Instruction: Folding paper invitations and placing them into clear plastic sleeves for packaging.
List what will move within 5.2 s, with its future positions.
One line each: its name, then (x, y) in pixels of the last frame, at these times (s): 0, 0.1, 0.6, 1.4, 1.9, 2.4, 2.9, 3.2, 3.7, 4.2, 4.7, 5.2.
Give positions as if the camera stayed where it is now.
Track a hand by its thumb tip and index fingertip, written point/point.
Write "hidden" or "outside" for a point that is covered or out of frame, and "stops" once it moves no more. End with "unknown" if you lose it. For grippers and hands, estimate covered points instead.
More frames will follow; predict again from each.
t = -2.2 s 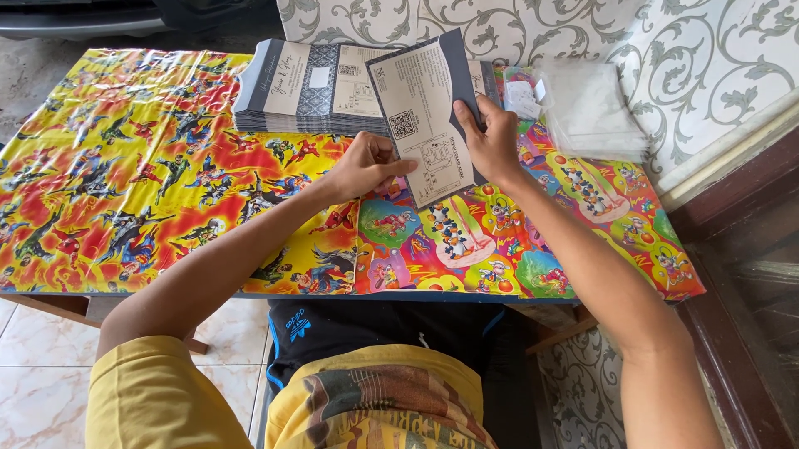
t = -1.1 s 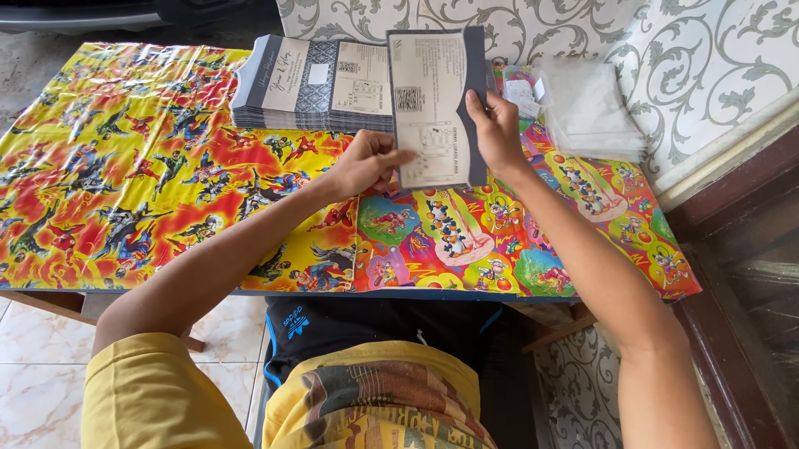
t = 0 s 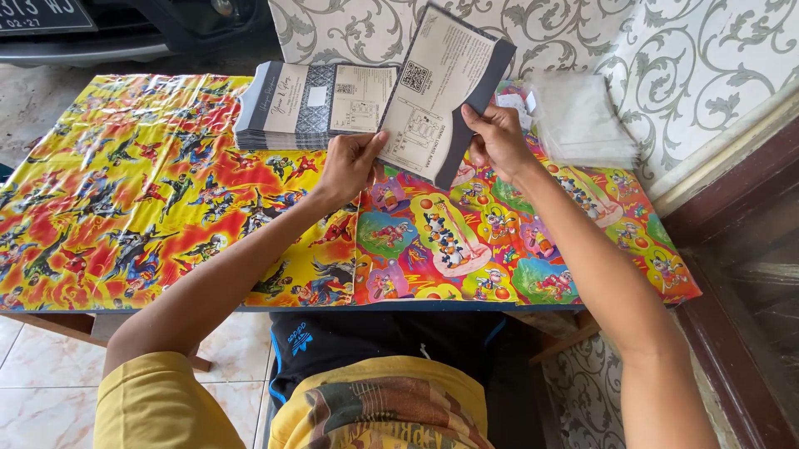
navy and cream paper invitation: (444, 96) (442, 101) (414, 142) (454, 145) (436, 174) (449, 188) (446, 198) (441, 195) stops
left hand: (384, 135)/(382, 170) (388, 137)/(386, 167) (371, 127)/(371, 149) (376, 153)/(407, 133) (386, 196)/(416, 135) (417, 239)/(428, 143) (414, 234)/(428, 150) (411, 227)/(421, 152) (399, 165)/(401, 173) (399, 159)/(401, 168) (392, 154)/(395, 173) (395, 160)/(395, 149)
right hand: (465, 115)/(461, 127) (467, 114)/(464, 127) (443, 145)/(441, 152) (471, 122)/(448, 124) (440, 143)/(442, 132) (438, 147)/(440, 156) (433, 146)/(436, 159) (433, 149)/(445, 162) (447, 146)/(452, 166) (436, 153)/(442, 164) (438, 144)/(465, 173) (512, 104)/(514, 102)

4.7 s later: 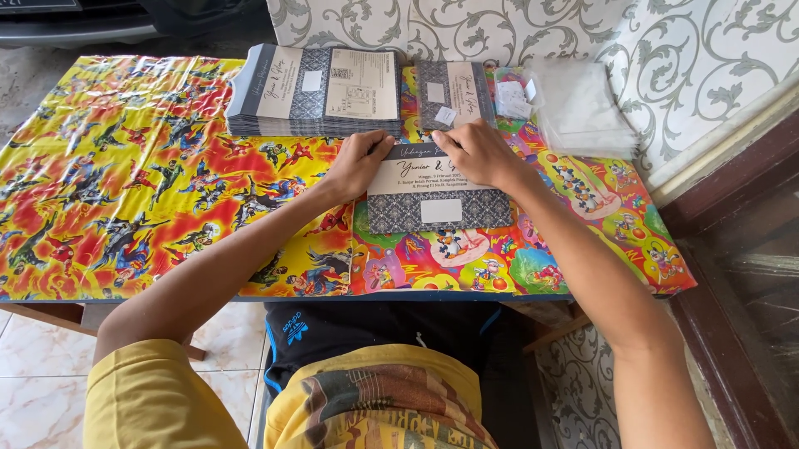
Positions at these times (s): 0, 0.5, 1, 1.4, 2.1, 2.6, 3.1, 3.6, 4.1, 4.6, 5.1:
clear plastic sleeve: hidden hidden (581, 108) (581, 107) (579, 106) (571, 94) (454, 82) (409, 110) (406, 114) (403, 118) (403, 129)
left hand: (390, 141)/(393, 161) (393, 148)/(393, 137) (404, 181)/(405, 169) (403, 178)/(405, 166) (404, 178)/(404, 169) (411, 187)/(410, 173) (408, 147)/(408, 150) (396, 140)/(390, 132) (386, 128)/(385, 126) (374, 121)/(375, 125) (366, 139)/(372, 116)
right hand: (437, 132)/(464, 162) (513, 91)/(516, 89) (545, 122)/(565, 123) (548, 121)/(568, 125) (553, 130)/(569, 125) (579, 78)/(586, 74) (447, 106)/(446, 112) (418, 142)/(408, 113) (406, 160)/(411, 143) (410, 163)/(420, 150) (413, 168)/(450, 159)

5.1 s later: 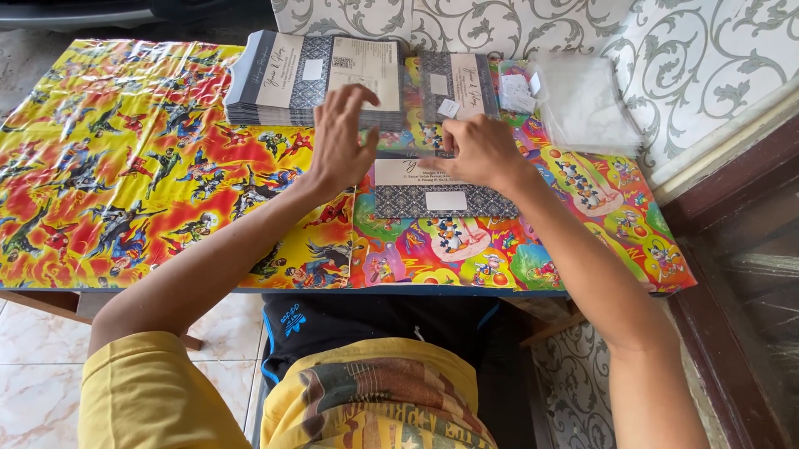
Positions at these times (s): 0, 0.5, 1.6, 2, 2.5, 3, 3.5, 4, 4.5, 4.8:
navy and cream paper invitation: (444, 185) (493, 185) (528, 178) stops
clear plastic sleeve: (407, 122) (413, 139) (408, 144) stops
left hand: (369, 132)/(376, 108) (395, 164)/(395, 157) (394, 172)/(400, 159) (389, 163)/(395, 155) (392, 162)/(395, 155) (391, 161)/(397, 153) (383, 159)/(419, 156) (384, 157)/(420, 153) (384, 156)/(417, 152) (381, 152)/(418, 144)
right hand: (417, 162)/(454, 153) (467, 163)/(463, 158) (443, 142)/(440, 142) (416, 176)/(419, 173) (416, 180)/(421, 179) (419, 181)/(422, 180) (423, 179)/(420, 179) (427, 179)/(424, 182) (447, 184)/(437, 195) (445, 182)/(433, 194)

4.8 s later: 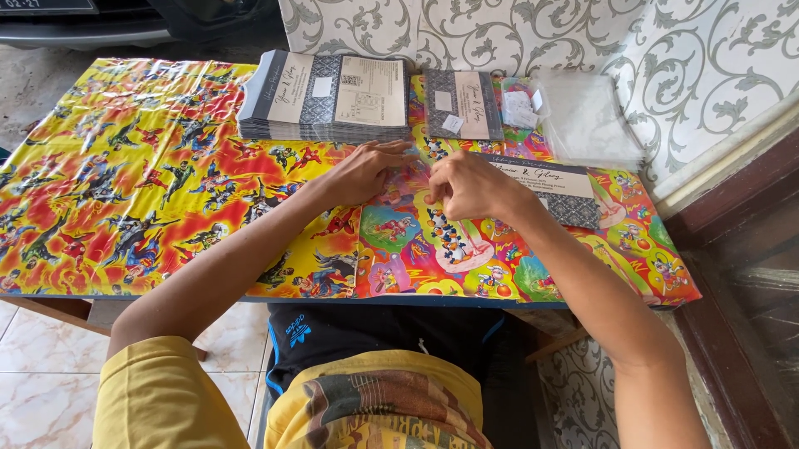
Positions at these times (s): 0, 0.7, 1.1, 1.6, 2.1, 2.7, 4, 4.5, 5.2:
clear plastic sleeve: (413, 161) (415, 161) (418, 159) (418, 155) (417, 152) (412, 121) (414, 132) (415, 132) (415, 142)
left hand: (386, 165)/(422, 157) (413, 199)/(411, 175) (413, 202)/(420, 169) (397, 207)/(419, 170) (390, 204)/(411, 173) (376, 133)/(356, 124) (378, 166)/(379, 116) (383, 170)/(381, 115) (381, 182)/(401, 133)
right hand: (448, 194)/(436, 206) (430, 177)/(436, 177) (432, 168)/(444, 162) (423, 175)/(436, 164) (433, 168)/(438, 164) (442, 128)/(452, 121) (438, 167)/(447, 123) (444, 161)/(452, 122) (468, 166)/(445, 124)

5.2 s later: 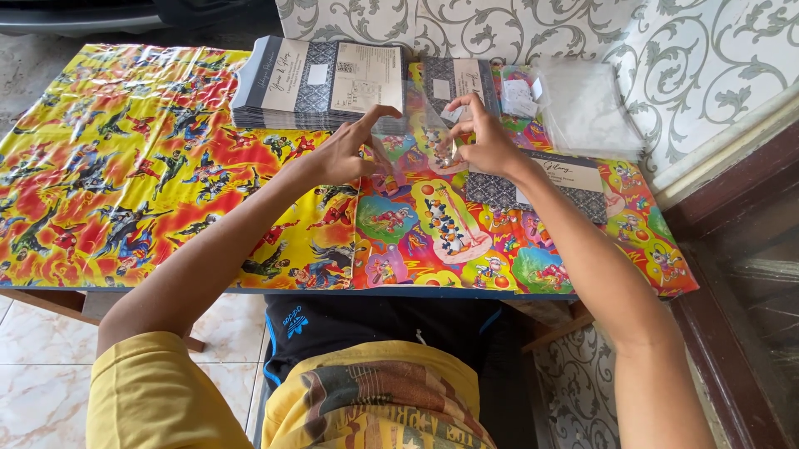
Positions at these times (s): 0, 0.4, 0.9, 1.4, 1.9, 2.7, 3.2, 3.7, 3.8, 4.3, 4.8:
navy and cream paper invitation: (536, 183) (536, 183) (536, 183) (536, 183) (536, 183) (536, 183) (536, 183) (537, 180) (536, 181) (519, 146) (464, 159)
clear plastic sleeve: (413, 131) (414, 131) (412, 134) (412, 134) (412, 132) (407, 132) (408, 124) (405, 120) (408, 116) (425, 114) (406, 115)
left hand: (378, 172)/(399, 122) (373, 165)/(404, 118) (379, 176)/(415, 113) (372, 173)/(411, 111) (366, 168)/(403, 115) (363, 144)/(376, 112) (370, 126)/(368, 116) (362, 122)/(362, 118) (370, 120)/(368, 111) (399, 122)/(399, 123) (399, 131)/(404, 140)
right hand: (467, 157)/(443, 113) (457, 133)/(452, 105) (434, 146)/(428, 113) (429, 132)/(428, 111) (442, 128)/(449, 110) (435, 137)/(444, 109) (477, 133)/(476, 116) (501, 179)/(506, 139) (502, 179)/(506, 142) (492, 90)/(493, 102) (469, 103)/(464, 120)

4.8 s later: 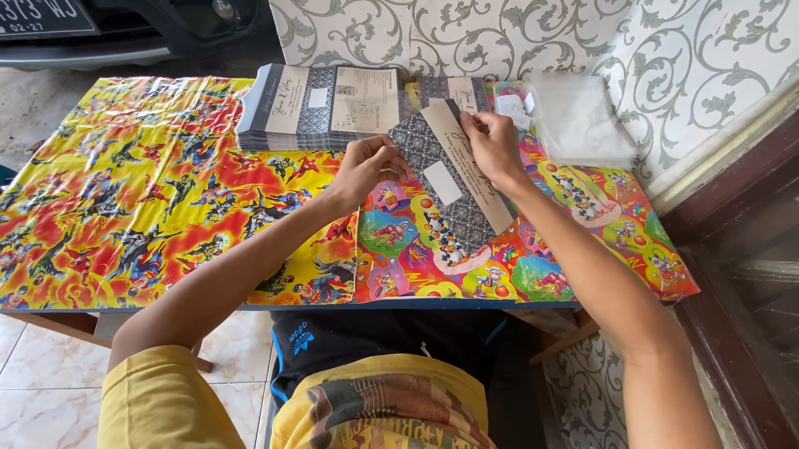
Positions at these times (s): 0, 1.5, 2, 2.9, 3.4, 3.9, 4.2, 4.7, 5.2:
navy and cream paper invitation: (457, 173) (464, 169) (448, 166) (439, 140) (449, 133) (461, 176) (490, 204) (482, 219) (481, 222)
clear plastic sleeve: (402, 133) (414, 141) (416, 139) (423, 143) (422, 149) (417, 144) (419, 151) stops
left hand: (396, 148)/(400, 157) (410, 152)/(405, 169) (416, 164)/(397, 184) (417, 175)/(406, 191) (422, 184)/(403, 200) (398, 159)/(392, 164) (395, 180)/(396, 170) stops
right hand: (463, 119)/(459, 135) (473, 117)/(469, 142) (460, 115)/(460, 147) (476, 106)/(463, 122) (492, 110)/(481, 120) (457, 140)/(453, 145) (453, 167)/(450, 177) (449, 184)/(451, 190) (448, 186)/(448, 188)

